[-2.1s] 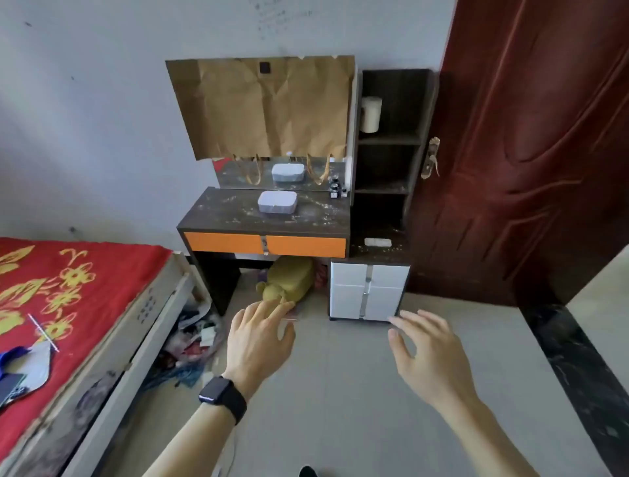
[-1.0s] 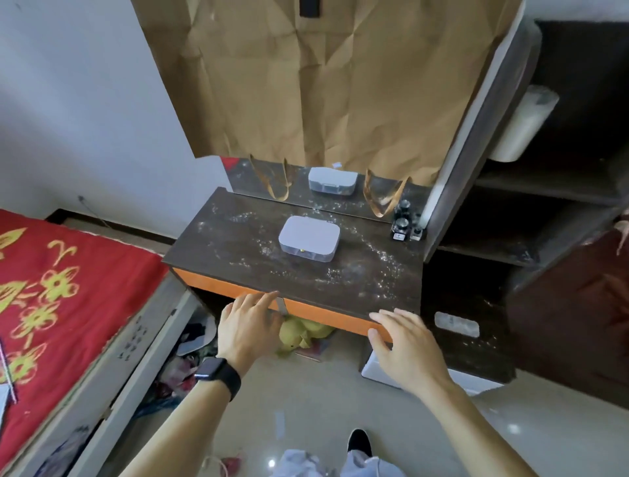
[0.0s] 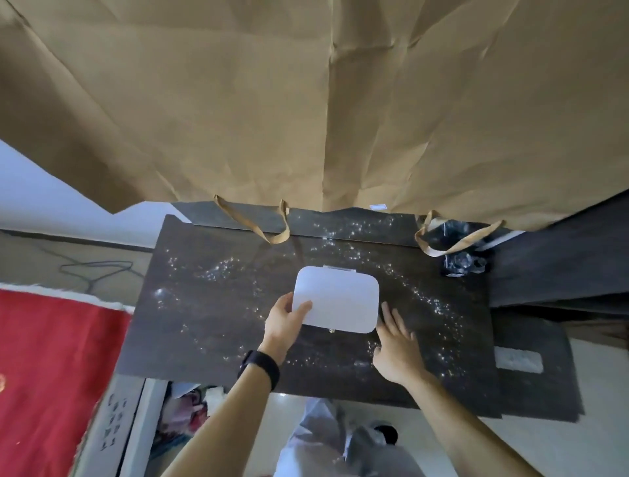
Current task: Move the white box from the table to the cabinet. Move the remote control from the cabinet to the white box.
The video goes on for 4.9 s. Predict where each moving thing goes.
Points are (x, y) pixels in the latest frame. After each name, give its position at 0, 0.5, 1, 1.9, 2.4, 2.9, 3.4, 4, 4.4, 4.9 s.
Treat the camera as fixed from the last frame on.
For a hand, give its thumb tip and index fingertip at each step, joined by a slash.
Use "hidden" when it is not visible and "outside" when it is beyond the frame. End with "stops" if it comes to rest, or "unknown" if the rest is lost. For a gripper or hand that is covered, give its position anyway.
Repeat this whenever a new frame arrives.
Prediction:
white box: (336, 299) (341, 295) (485, 329) (620, 311) (600, 282) (615, 288) stops
white remote control: (518, 360) (518, 360) (518, 360) (518, 360) (518, 360) (518, 360) (508, 360) outside (609, 285) (581, 284)
left hand: (309, 302)/(304, 297) (314, 296)/(302, 281) (446, 330)/(434, 310) outside outside (533, 387)/(510, 344) (506, 402)/(494, 353) (532, 383)/(511, 343) (618, 312)/(603, 273) (610, 309)/(602, 270)
right hand: (377, 345)/(375, 306) (392, 332)/(385, 307) (531, 379)/(530, 362) outside (621, 306)/(608, 294) (566, 383)/(564, 379) (538, 384)/(532, 363) outside (628, 311)/outside (604, 309)/(586, 273)

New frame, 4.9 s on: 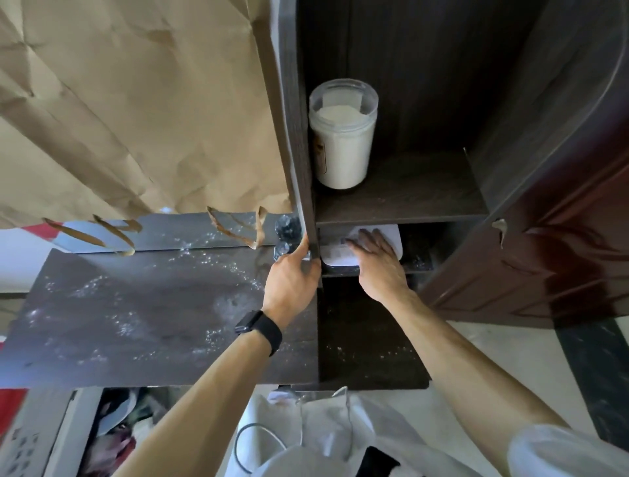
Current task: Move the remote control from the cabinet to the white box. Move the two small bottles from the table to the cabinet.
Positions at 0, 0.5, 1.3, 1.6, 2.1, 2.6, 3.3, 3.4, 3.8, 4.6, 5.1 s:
white remote control: (350, 250) (352, 248) hidden hidden hidden (371, 246) stops
small dark glass bottle: (283, 252) (283, 252) (281, 251) (269, 273) (243, 303) (379, 318) (423, 255) (421, 252) (423, 240) stops
tiny clear bottle with black cap: (303, 253) (303, 253) (300, 250) (301, 253) (285, 286) (425, 323) (454, 305) (456, 306) (437, 284) (416, 262) (419, 257)
left hand: (313, 258)/(311, 229) (280, 298)/(280, 259) (279, 262)/(274, 233) (272, 281)/(261, 268) (254, 306)/(235, 301) (396, 330)/(369, 311) (430, 264)/(406, 242) (427, 261)/(405, 242) (413, 286)/(407, 254) (362, 268)/(364, 213) (361, 269)/(363, 213)
right hand: (369, 268)/(348, 240) (373, 264)/(377, 242) (291, 273)/(307, 244) (295, 262)/(307, 239) (274, 283)/(290, 285) (415, 320)/(427, 321) (446, 304)/(456, 311) (447, 306)/(460, 314) (428, 283)/(442, 296) (412, 291)/(418, 269) (409, 300)/(416, 264)

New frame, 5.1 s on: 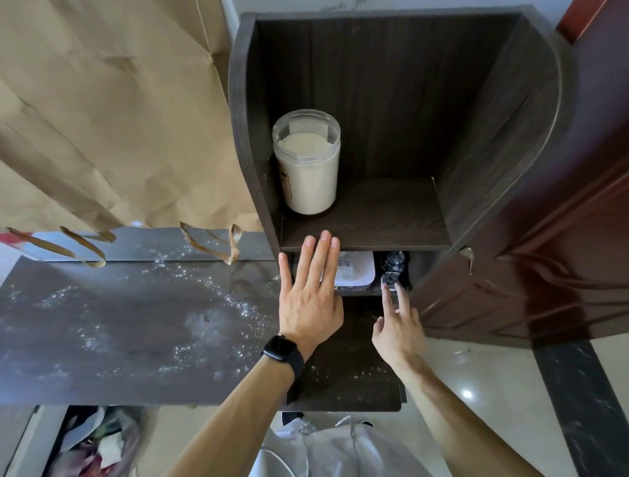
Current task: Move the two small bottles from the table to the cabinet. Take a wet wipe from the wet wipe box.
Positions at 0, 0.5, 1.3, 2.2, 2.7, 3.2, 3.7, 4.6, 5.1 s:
left hand: (329, 293)/(329, 238) (327, 294)/(331, 238) (396, 397)/(404, 366) unknown
right hand: (380, 323)/(388, 287) (383, 330)/(392, 287) (488, 470)/(489, 444) unknown

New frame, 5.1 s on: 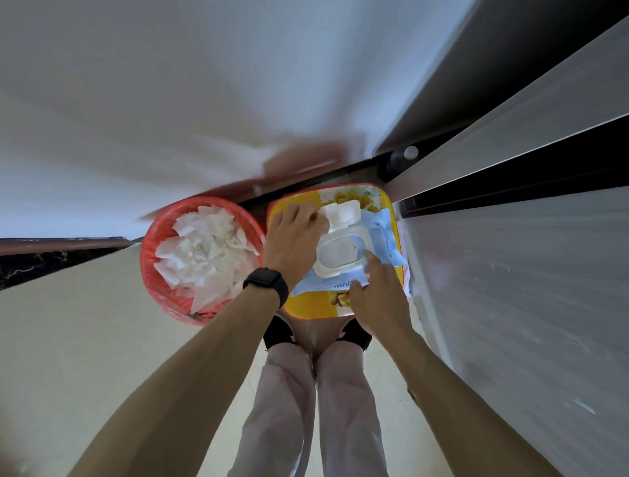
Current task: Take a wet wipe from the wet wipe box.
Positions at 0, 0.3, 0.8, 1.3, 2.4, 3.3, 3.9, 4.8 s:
white wet wipe: hidden hidden hidden (348, 251) (333, 257) (403, 325) (373, 363) (370, 322)
left hand: (303, 234)/(316, 222) (315, 238)/(319, 223) (326, 231)/(330, 230) (314, 252)/(322, 239) (323, 266)/(323, 239) (313, 273)/(320, 259) (326, 241)/(315, 188) (342, 289)/(353, 261)
right hand: (355, 278)/(364, 250) (353, 247)/(357, 251) (330, 292)/(330, 290) (348, 248)/(349, 248) (343, 258)/(345, 254) (436, 307)/(433, 307) (365, 306)/(360, 319) (367, 299)/(365, 311)

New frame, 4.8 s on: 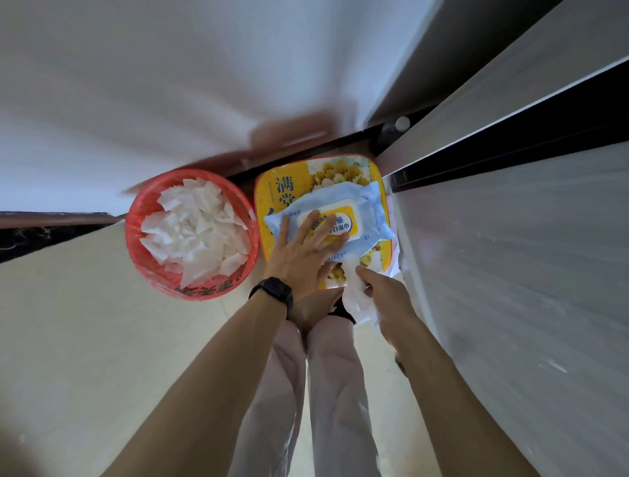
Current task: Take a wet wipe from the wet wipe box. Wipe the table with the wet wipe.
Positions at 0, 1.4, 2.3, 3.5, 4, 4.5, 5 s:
white wet wipe: (358, 293) hidden hidden hidden outside outside outside

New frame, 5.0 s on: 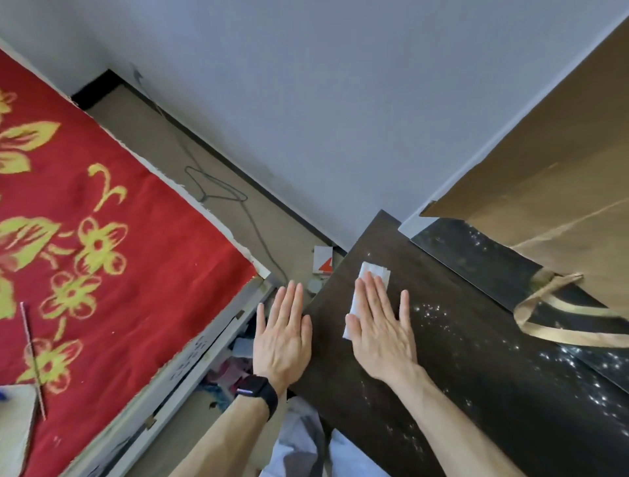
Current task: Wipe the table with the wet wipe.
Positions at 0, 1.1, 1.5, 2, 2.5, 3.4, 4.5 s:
white wet wipe: (367, 295) (388, 268) (433, 289) (468, 339) (430, 368) (456, 447) (521, 363)
left hand: (304, 314)/(297, 282) (319, 310)/(316, 279) (320, 313)/(316, 280) (321, 313)/(318, 279) (319, 320)/(319, 284) (299, 373)/(298, 332) (356, 349)/(346, 315)
right hand: (355, 314)/(368, 281) (379, 270)/(398, 244) (407, 297)/(441, 278) (450, 342)/(482, 327) (411, 382)/(441, 360) (398, 441)/(443, 436) (481, 364)/(514, 349)

